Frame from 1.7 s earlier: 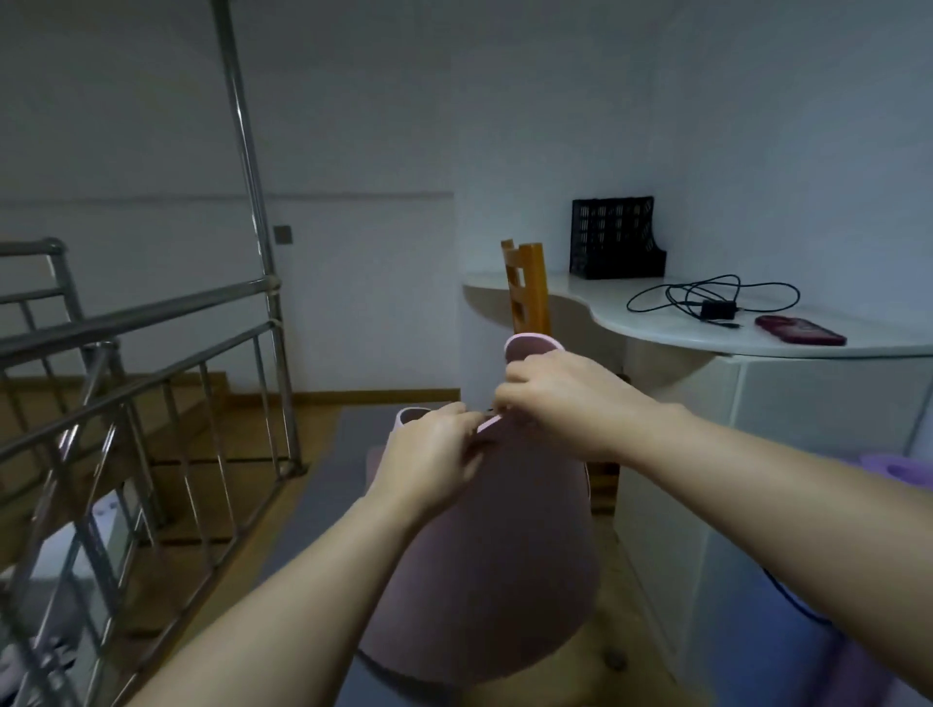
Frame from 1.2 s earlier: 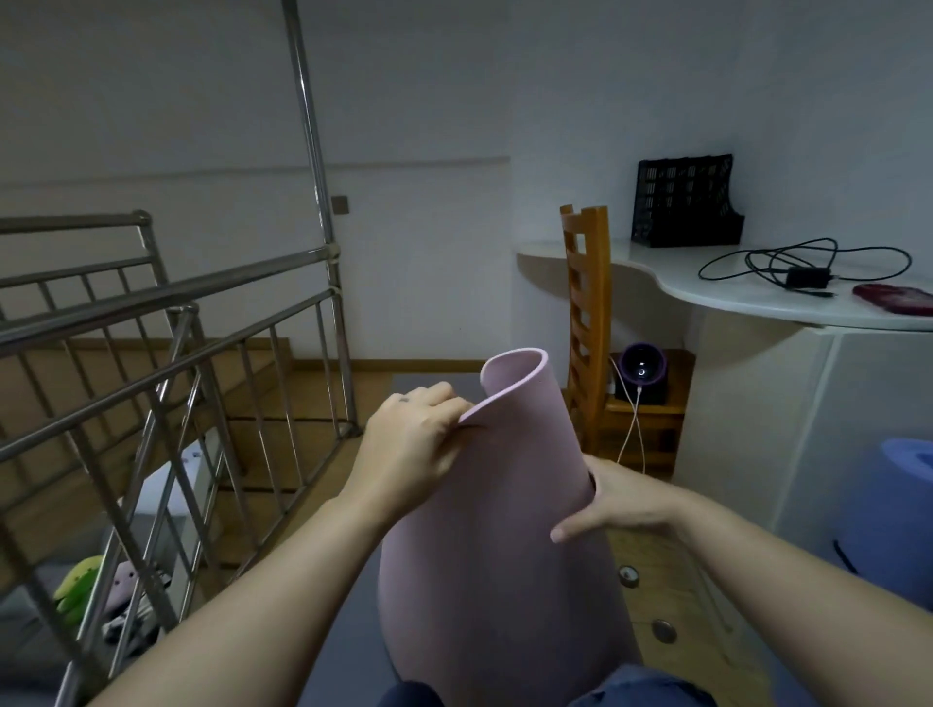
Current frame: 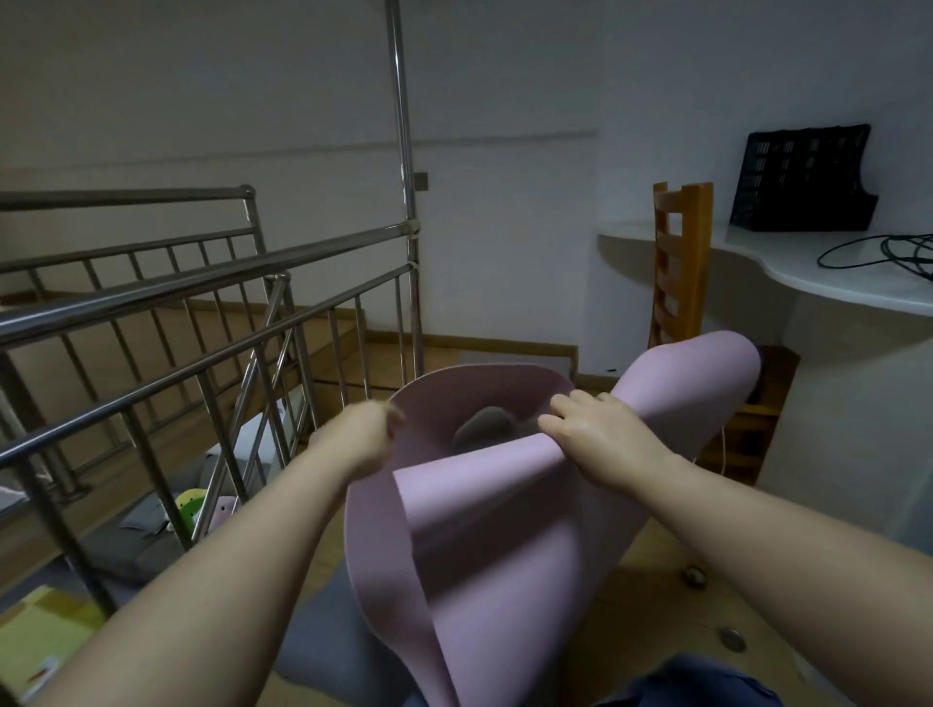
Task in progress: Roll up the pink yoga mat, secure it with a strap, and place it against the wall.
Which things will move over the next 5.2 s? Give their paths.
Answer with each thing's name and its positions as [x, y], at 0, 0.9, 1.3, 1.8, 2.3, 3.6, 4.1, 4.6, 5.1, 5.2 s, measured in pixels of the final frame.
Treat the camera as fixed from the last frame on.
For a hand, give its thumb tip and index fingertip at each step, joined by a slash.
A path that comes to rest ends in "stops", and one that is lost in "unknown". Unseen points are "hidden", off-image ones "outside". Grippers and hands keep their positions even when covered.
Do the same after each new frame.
pink yoga mat: [518, 518] [517, 521] [482, 571] [498, 613] [548, 604] [572, 675] stops
left hand: [389, 437]/[404, 413] [404, 470]/[410, 441] [488, 614]/[468, 564] outside/[473, 661] [485, 641]/[494, 628] outside outside outside outside outside
right hand: [573, 427]/[547, 422] [594, 498]/[589, 467] [548, 625]/[551, 584] [612, 665]/[605, 642] outside outside outside outside outside outside

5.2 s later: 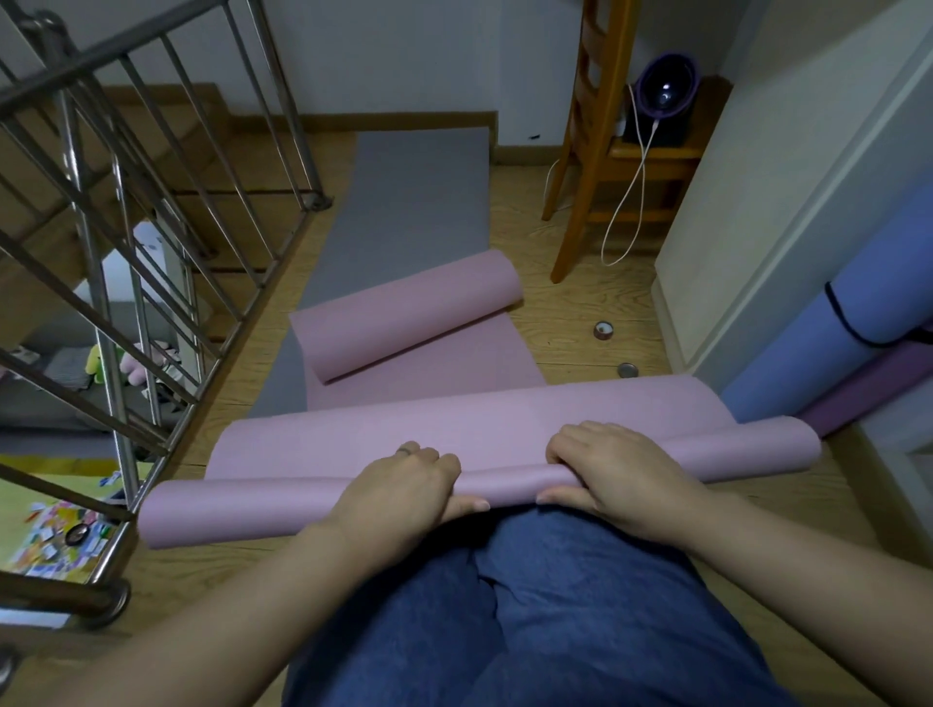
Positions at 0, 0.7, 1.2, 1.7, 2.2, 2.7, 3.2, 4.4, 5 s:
pink yoga mat: [474, 426] [462, 427] [467, 425] [468, 418] [462, 445] [460, 453] [456, 438] [454, 447] [457, 432]
left hand: [489, 504]/[441, 480] [468, 465]/[452, 471] [466, 466]/[442, 468] [471, 492]/[442, 460] [465, 528]/[437, 525] [472, 553]/[455, 506] [457, 543]/[447, 485] [443, 572]/[456, 498] [462, 510]/[464, 449]
right hand: [527, 490]/[558, 465] [512, 456]/[533, 454] [498, 490]/[517, 459] [520, 520]/[533, 469] [523, 565]/[534, 497] [526, 569]/[523, 496] [519, 533]/[501, 463] [514, 547]/[491, 492] [514, 506]/[493, 448]

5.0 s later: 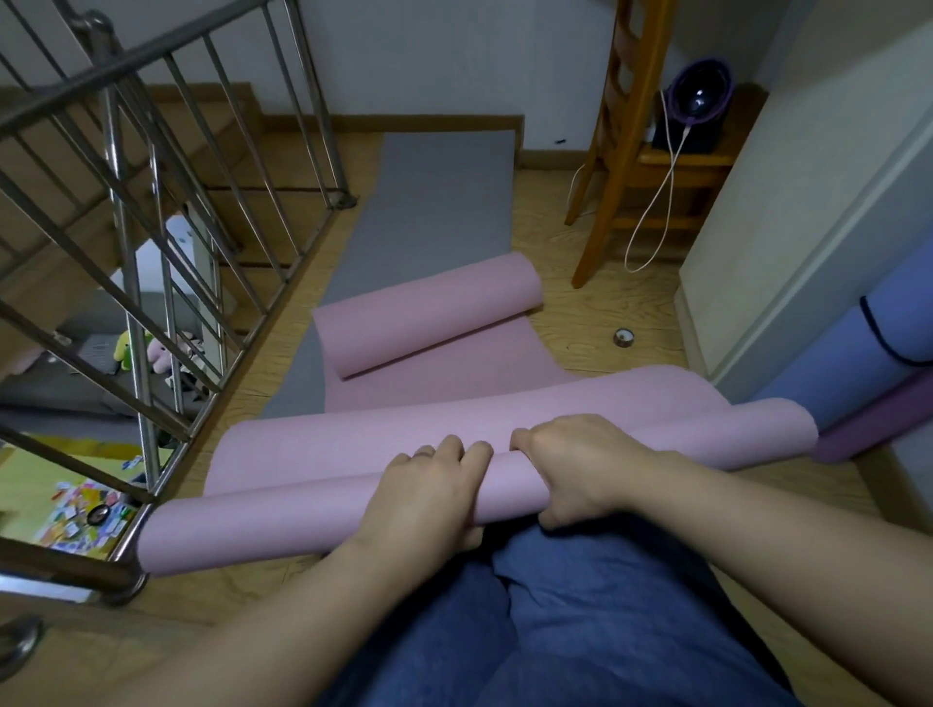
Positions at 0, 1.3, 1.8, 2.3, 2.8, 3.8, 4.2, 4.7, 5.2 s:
pink yoga mat: [478, 430] [476, 439] [476, 445] [479, 434] [491, 449] [483, 449] [474, 441] [486, 457] [481, 457]
left hand: [481, 508]/[485, 447] [477, 538]/[479, 465] [477, 573]/[485, 481] [472, 527]/[484, 442] [491, 585]/[510, 497] [500, 532]/[464, 449] [450, 537]/[385, 479] [463, 531]/[399, 513] [455, 531]/[424, 465]
right hand: [534, 507]/[514, 448] [551, 526]/[527, 461] [554, 567]/[525, 503] [528, 524]/[500, 451] [550, 589]/[523, 487] [529, 540]/[511, 454] [531, 526]/[497, 415] [562, 544]/[529, 472] [560, 535]/[523, 424]

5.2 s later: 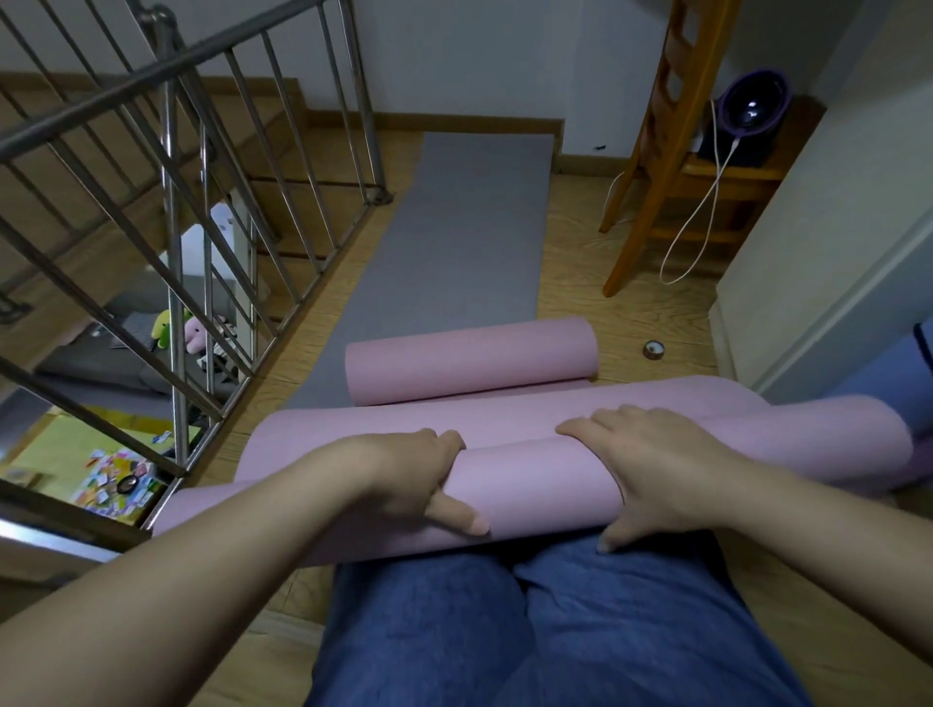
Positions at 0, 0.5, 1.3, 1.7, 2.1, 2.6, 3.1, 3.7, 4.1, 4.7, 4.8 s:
pink yoga mat: [513, 459] [516, 451] [520, 450] [524, 482] [526, 465] [529, 452] [534, 495] [536, 477] [534, 460] [540, 504] [543, 496]
left hand: [485, 530]/[455, 463] [467, 536]/[475, 438] [488, 531]/[501, 439] [505, 540]/[514, 490] [504, 532]/[525, 417] [512, 513]/[525, 421] [520, 561]/[536, 450] [533, 545]/[526, 434] [496, 556]/[504, 430] [530, 582]/[532, 491] [528, 561]/[531, 494]
right hand: [589, 544]/[556, 430] [588, 518]/[563, 458] [568, 538]/[540, 444] [556, 573]/[518, 444] [547, 540]/[521, 426] [554, 516]/[539, 421] [570, 585]/[536, 500] [552, 557]/[529, 428] [550, 532]/[533, 435] [574, 565]/[536, 490] [571, 545]/[529, 445]

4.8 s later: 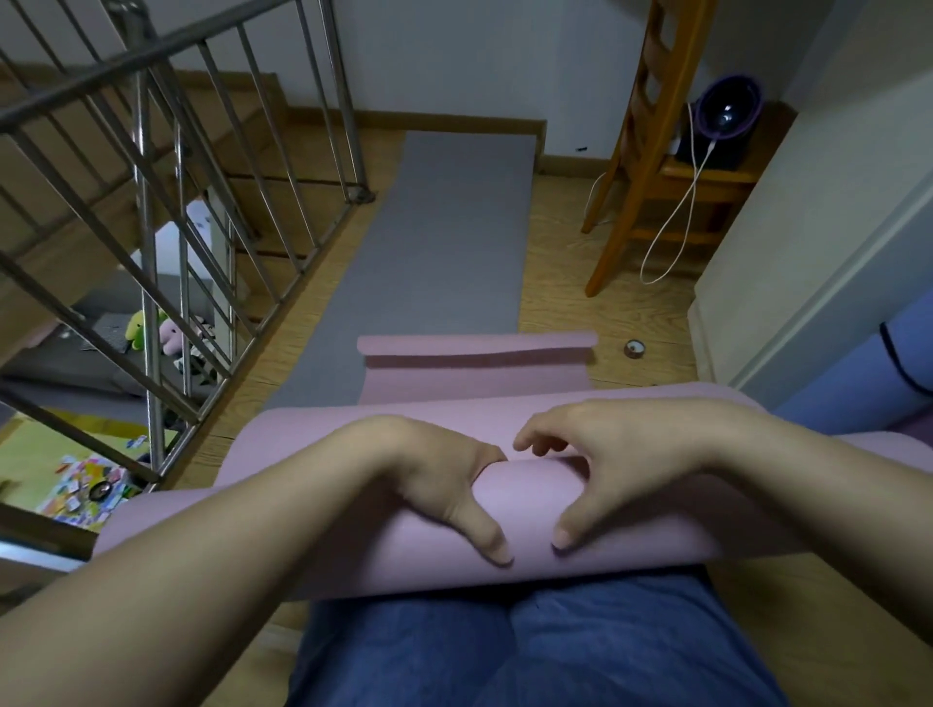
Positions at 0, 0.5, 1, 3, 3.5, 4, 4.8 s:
pink yoga mat: [522, 496] [520, 471] [511, 451] [515, 510] [512, 481] [497, 459] [506, 485]
left hand: [507, 561]/[511, 493] [491, 538]/[503, 415] [492, 506]/[496, 422] [496, 596]/[495, 480] [487, 488]/[480, 417] [452, 535]/[453, 411] [479, 528]/[480, 445]
right hand: [550, 544]/[508, 444] [542, 545]/[509, 437] [536, 500]/[510, 407] [557, 550]/[513, 471] [560, 553]/[523, 426] [540, 527]/[502, 393] [556, 559]/[510, 471]

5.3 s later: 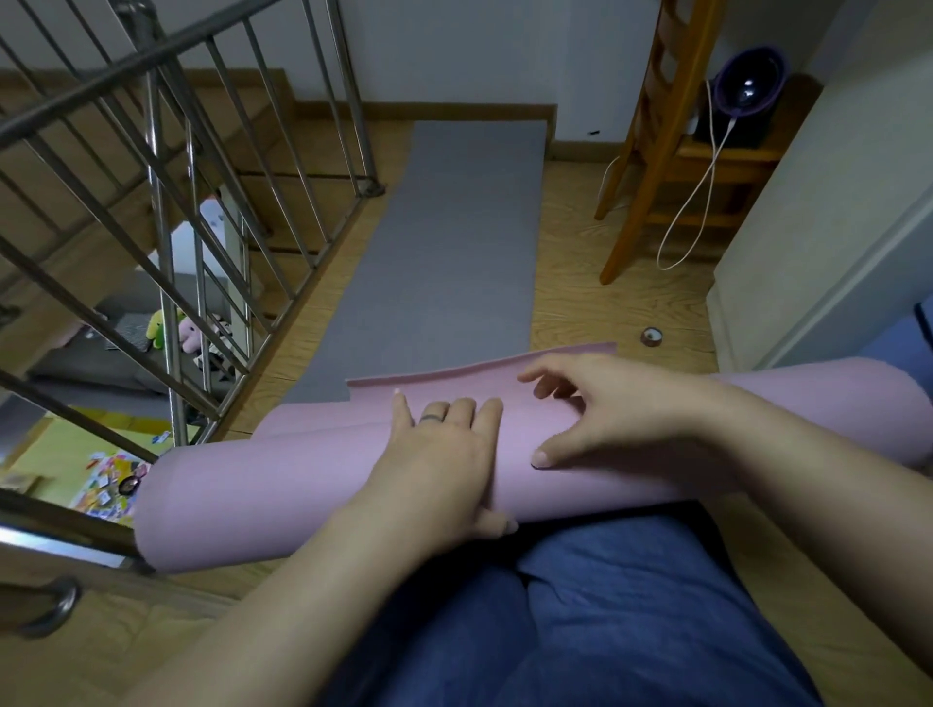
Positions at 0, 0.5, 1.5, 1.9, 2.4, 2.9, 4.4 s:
pink yoga mat: [518, 452] [522, 420] [522, 454] [525, 434] [529, 415] [542, 441] [544, 450]
left hand: [509, 514]/[494, 392] [509, 460]/[497, 358] [506, 465]/[503, 417] [502, 516]/[487, 381] [522, 473]/[506, 368] [531, 480]/[524, 422] [538, 523]/[541, 412]
right hand: [532, 477]/[510, 375] [536, 486]/[512, 366] [546, 537]/[510, 393] [535, 493]/[499, 374] [562, 487]/[525, 371] [576, 508]/[526, 416] [571, 532]/[531, 439]

